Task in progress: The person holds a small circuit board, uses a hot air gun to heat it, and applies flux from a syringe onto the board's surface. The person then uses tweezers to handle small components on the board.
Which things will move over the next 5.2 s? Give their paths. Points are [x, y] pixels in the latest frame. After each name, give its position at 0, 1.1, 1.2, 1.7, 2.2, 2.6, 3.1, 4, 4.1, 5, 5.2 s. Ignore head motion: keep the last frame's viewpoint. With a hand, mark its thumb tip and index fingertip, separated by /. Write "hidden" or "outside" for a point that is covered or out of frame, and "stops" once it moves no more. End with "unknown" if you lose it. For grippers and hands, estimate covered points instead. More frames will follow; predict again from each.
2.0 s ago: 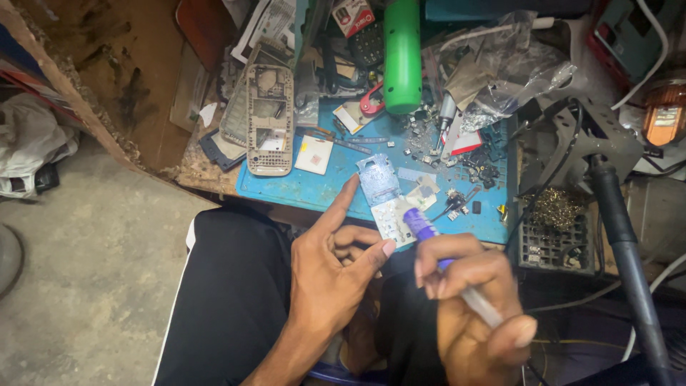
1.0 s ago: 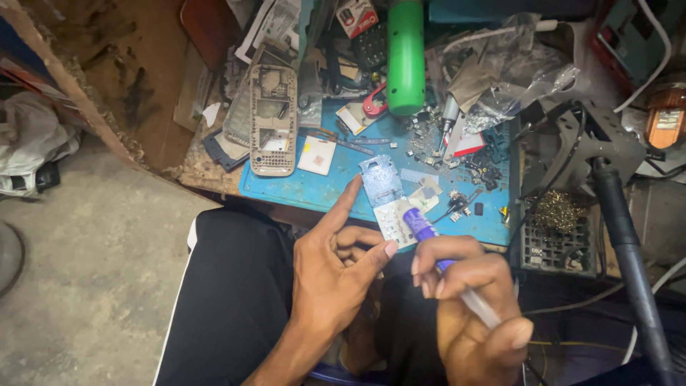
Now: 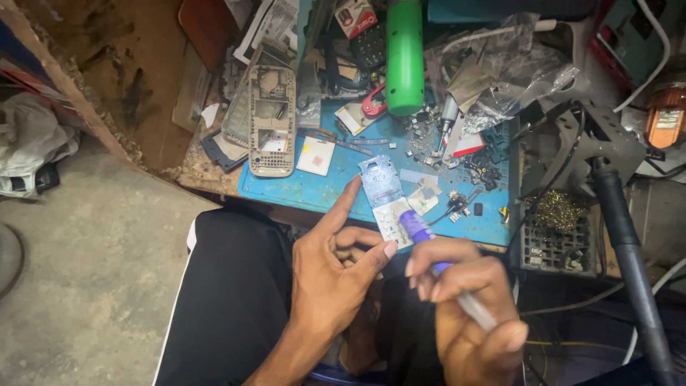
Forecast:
purple flux paste syringe: [439, 265] [444, 265] [433, 271] [447, 265] [448, 262] [436, 269] [430, 271] [432, 273] [428, 277] [462, 266] [461, 264]
right hand: [530, 333]/[442, 289] [536, 332]/[446, 291] [529, 340]/[434, 295] [537, 331]/[448, 288] [540, 330]/[451, 288] [530, 341]/[438, 294] [521, 336]/[431, 297] [532, 336]/[437, 298] [529, 340]/[430, 302] [571, 336]/[474, 286] [558, 340]/[466, 285]

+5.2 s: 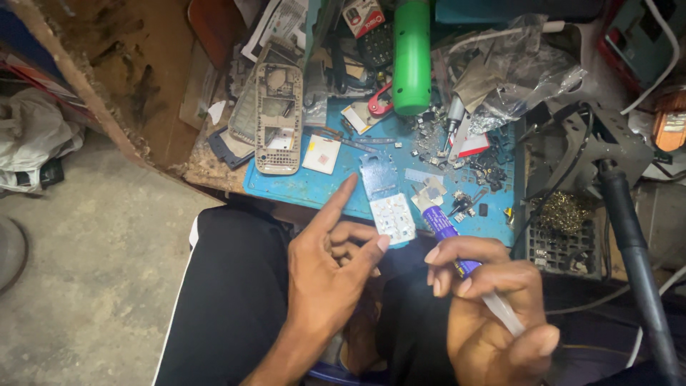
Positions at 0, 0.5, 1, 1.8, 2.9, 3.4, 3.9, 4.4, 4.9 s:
purple flux paste syringe: [465, 264] [408, 265] [345, 286] [328, 292] [367, 284] [370, 286] [383, 282] [451, 267] [467, 263]
left hand: [386, 239]/[350, 175] [336, 205]/[345, 204] [332, 207]/[348, 207] [318, 207]/[327, 204] [328, 246]/[274, 183] [359, 276]/[301, 208] [331, 248]/[327, 212] [317, 244]/[334, 229] [359, 199]/[346, 175]
right hand: [562, 340]/[469, 285] [435, 374]/[381, 303] [325, 366]/[311, 347] [315, 371]/[301, 357] outside/[333, 341] outside/[336, 341] outside/[346, 327] [465, 384]/[420, 292] [570, 349]/[464, 276]

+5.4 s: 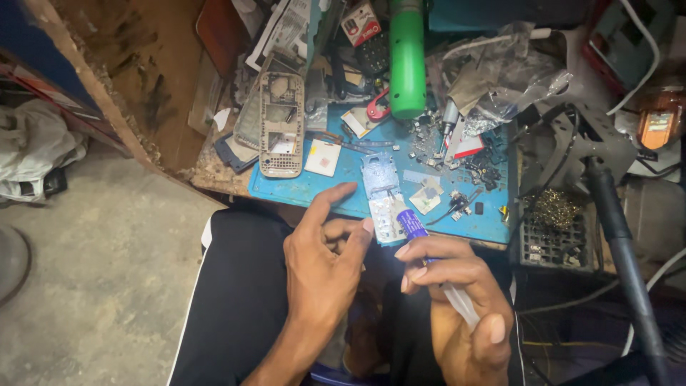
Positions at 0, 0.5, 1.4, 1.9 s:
right hand: [506, 320]/[421, 276] [486, 324]/[404, 276] stops

